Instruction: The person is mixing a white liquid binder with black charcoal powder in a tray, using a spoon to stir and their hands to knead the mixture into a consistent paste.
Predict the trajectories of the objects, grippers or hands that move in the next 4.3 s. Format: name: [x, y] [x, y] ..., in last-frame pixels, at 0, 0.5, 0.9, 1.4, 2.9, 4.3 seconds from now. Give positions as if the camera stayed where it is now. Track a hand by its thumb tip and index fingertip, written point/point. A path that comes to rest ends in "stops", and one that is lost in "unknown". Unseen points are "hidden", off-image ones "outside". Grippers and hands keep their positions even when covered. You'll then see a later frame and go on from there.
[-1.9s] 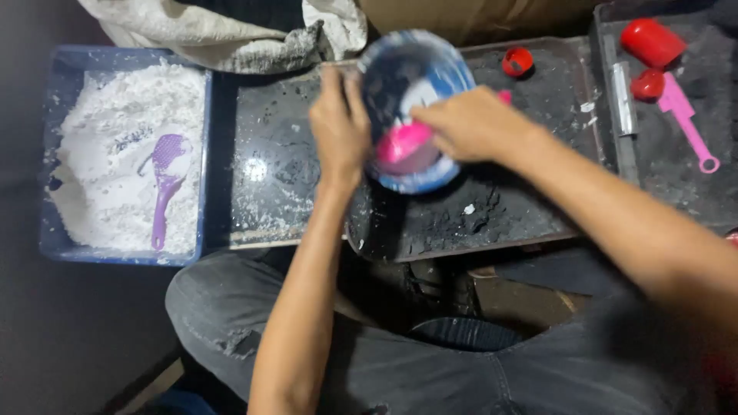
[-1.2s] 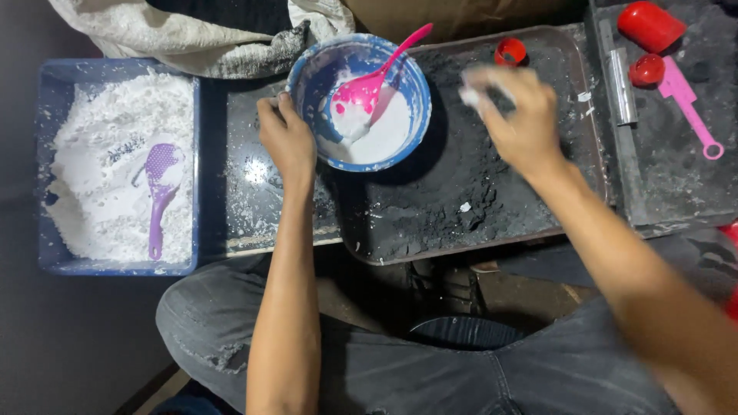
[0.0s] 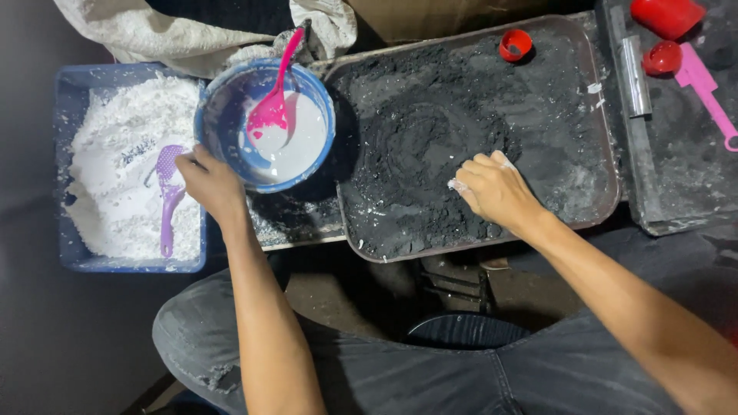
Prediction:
pile of black charcoal powder: [424, 167] [424, 167] [424, 167] [439, 156] [445, 154] [436, 150]
left hand: [199, 150]/[202, 156] [228, 164]/[213, 175] [286, 143]/[269, 120] [413, 140]/[375, 110] [493, 218]/[506, 167] [424, 144]/[426, 111]
right hand: [457, 187]/[468, 191] [502, 169]/[502, 169] [512, 148]/[522, 142] [439, 119]/[472, 68] [536, 126]/[567, 85] [451, 182]/[452, 114]

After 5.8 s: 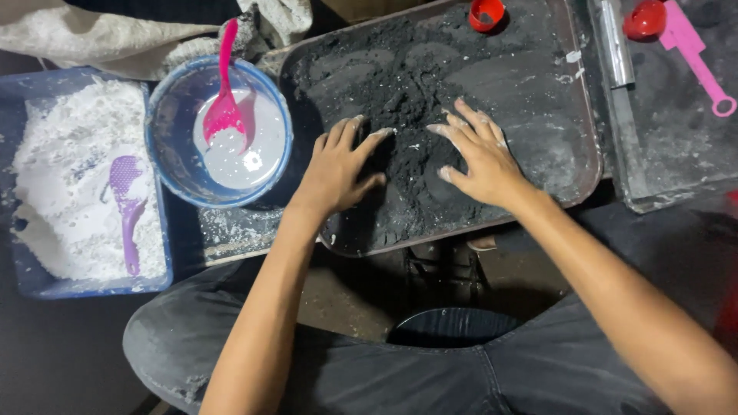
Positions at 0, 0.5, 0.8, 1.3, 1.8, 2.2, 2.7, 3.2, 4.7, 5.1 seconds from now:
pile of black charcoal powder: [406, 138] [412, 139] [412, 141] [408, 140] [407, 143] [404, 143] [404, 141] [417, 137] [421, 134] [415, 137]
left hand: [382, 181]/[385, 134] [386, 233]/[396, 141] [386, 217]/[395, 147] [359, 218]/[381, 150] [362, 199]/[386, 149] [347, 231]/[365, 144] [355, 204]/[366, 152] [399, 153]/[375, 96] [390, 111]/[384, 74] [404, 77]/[389, 55]
right hand: [443, 174]/[435, 128] [453, 181]/[441, 136] [450, 172]/[444, 134] [443, 173]/[438, 135] [441, 174]/[434, 135] [443, 175]/[439, 135] [443, 174]/[440, 134] [446, 171]/[447, 131] [454, 141]/[464, 90] [399, 99]/[396, 67]

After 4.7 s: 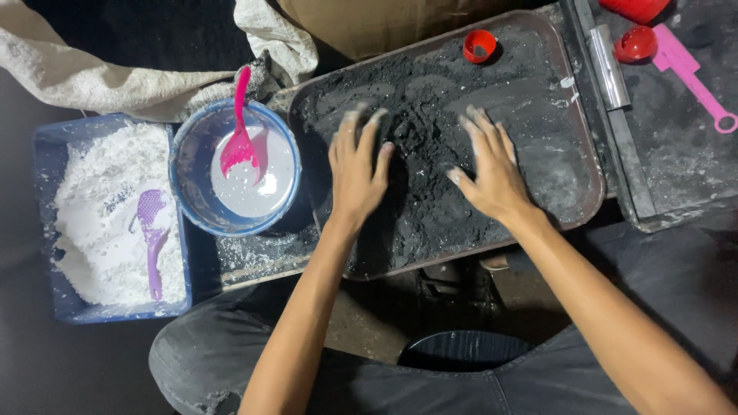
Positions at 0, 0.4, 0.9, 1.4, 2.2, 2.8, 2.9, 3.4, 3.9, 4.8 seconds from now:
small red plastic ring: [480, 46] [480, 46] [480, 46] [480, 46] [480, 46] [480, 46] [480, 46] [480, 46] [480, 46] [650, 32]
pile of black charcoal powder: [420, 164] [415, 166] [416, 176] [415, 177] [404, 170] [417, 169] [420, 171] [428, 167] [444, 158] [433, 164]
left hand: [389, 144]/[382, 111] [401, 112]/[388, 93] [409, 136]/[400, 140] [400, 127]/[398, 142] [353, 117]/[318, 98] [341, 108]/[305, 99] [347, 99]/[307, 95] [396, 85]/[381, 67] [445, 69]/[441, 48] [393, 120]/[391, 102]
right hand: [452, 169]/[459, 121] [398, 132]/[395, 103] [419, 154]/[411, 135] [415, 157]/[423, 162] [399, 182]/[421, 99] [434, 160]/[424, 120] [430, 158]/[424, 118] [441, 148]/[436, 117] [472, 113]/[476, 86] [643, 55]/[654, 40]

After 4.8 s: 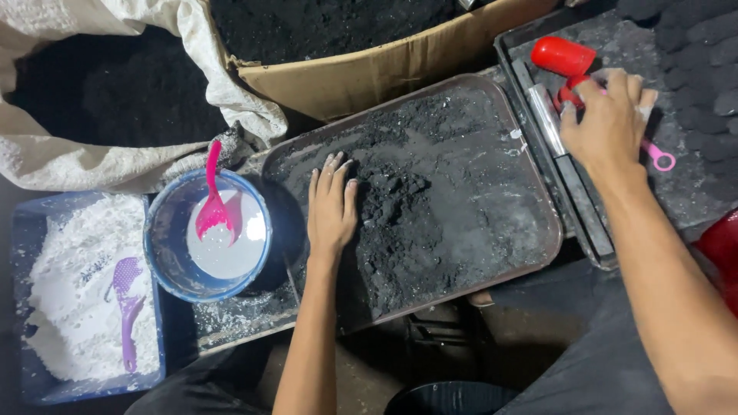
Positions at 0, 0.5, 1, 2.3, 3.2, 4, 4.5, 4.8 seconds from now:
round blue bowl: [209, 236] [209, 236] [209, 236] [209, 236] [209, 236] [205, 231] [237, 226] [310, 197]
pile of black charcoal powder: [394, 219] [388, 219] [377, 212] [359, 241] [360, 231] [313, 322] stops
left hand: [351, 182]/[351, 164] [344, 176]/[325, 154] [340, 155]/[334, 136] [332, 227]/[324, 192] [309, 229]/[309, 208] [151, 260]/[144, 263] [170, 253]/[164, 249] [248, 223]/[245, 219]
right hand: [573, 110]/[580, 97] [456, 137]/[467, 105] [370, 140]/[358, 130] [376, 212]/[367, 191] [390, 188]/[400, 194] [352, 225]/[348, 214] [301, 256]/[293, 232] [313, 248]/[329, 203]

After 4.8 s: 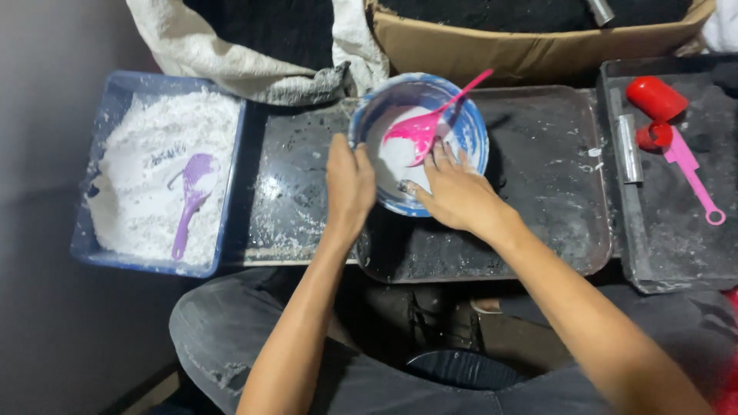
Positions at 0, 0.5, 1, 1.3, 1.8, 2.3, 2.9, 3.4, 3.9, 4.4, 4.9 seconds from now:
round blue bowl: [419, 144] [421, 145] [426, 144] [425, 144] [425, 144] [423, 142] [385, 146] [379, 153] [360, 173] stops
bright pink spoon: [434, 118] [434, 118] [434, 118] [434, 118] [434, 118] [434, 118] [413, 138] [395, 149] [412, 131] [410, 162] [396, 199]
left hand: [362, 148]/[354, 144] [364, 145]/[362, 145] [374, 143]/[369, 142] [370, 144]/[367, 143] [371, 143]/[368, 144] [370, 139]/[367, 140] [326, 130]/[320, 135] [313, 140]/[309, 133] [312, 149]/[307, 144] [310, 150]/[310, 150] [299, 151]/[297, 148]
right hand: [411, 190]/[429, 156] [440, 197]/[438, 183] [424, 195]/[437, 156] [422, 192]/[438, 156] [424, 192]/[438, 158] [457, 157]/[456, 135] [431, 131]/[426, 137] [405, 156]/[399, 136] [420, 133]/[411, 120] [416, 168]/[411, 161] [402, 197]/[401, 205]

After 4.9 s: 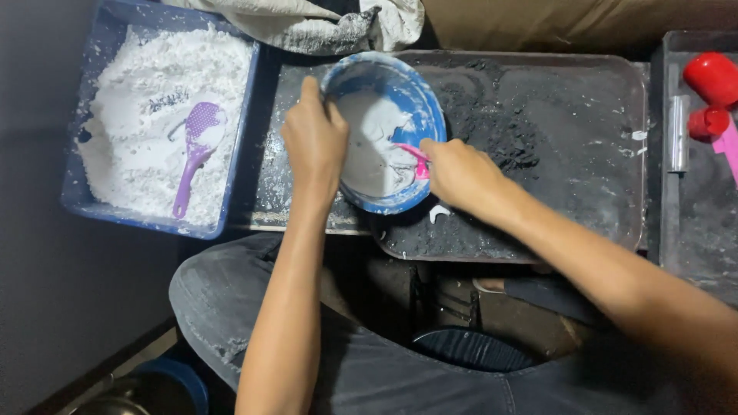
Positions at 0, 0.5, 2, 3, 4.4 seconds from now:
round blue bowl: [382, 133] [386, 122] [397, 106] [406, 107] [405, 110]
bright pink spoon: [434, 167] [436, 116] [441, 114] [449, 113] [441, 133]
left hand: [324, 104]/[322, 100] [330, 106]/[324, 106] [343, 89]/[342, 94] [348, 93]/[351, 92] [347, 94]/[343, 97]
right hand: [433, 166]/[430, 175] [425, 136]/[429, 113] [424, 136]/[430, 124] [450, 122]/[462, 138] [443, 143]/[453, 150]

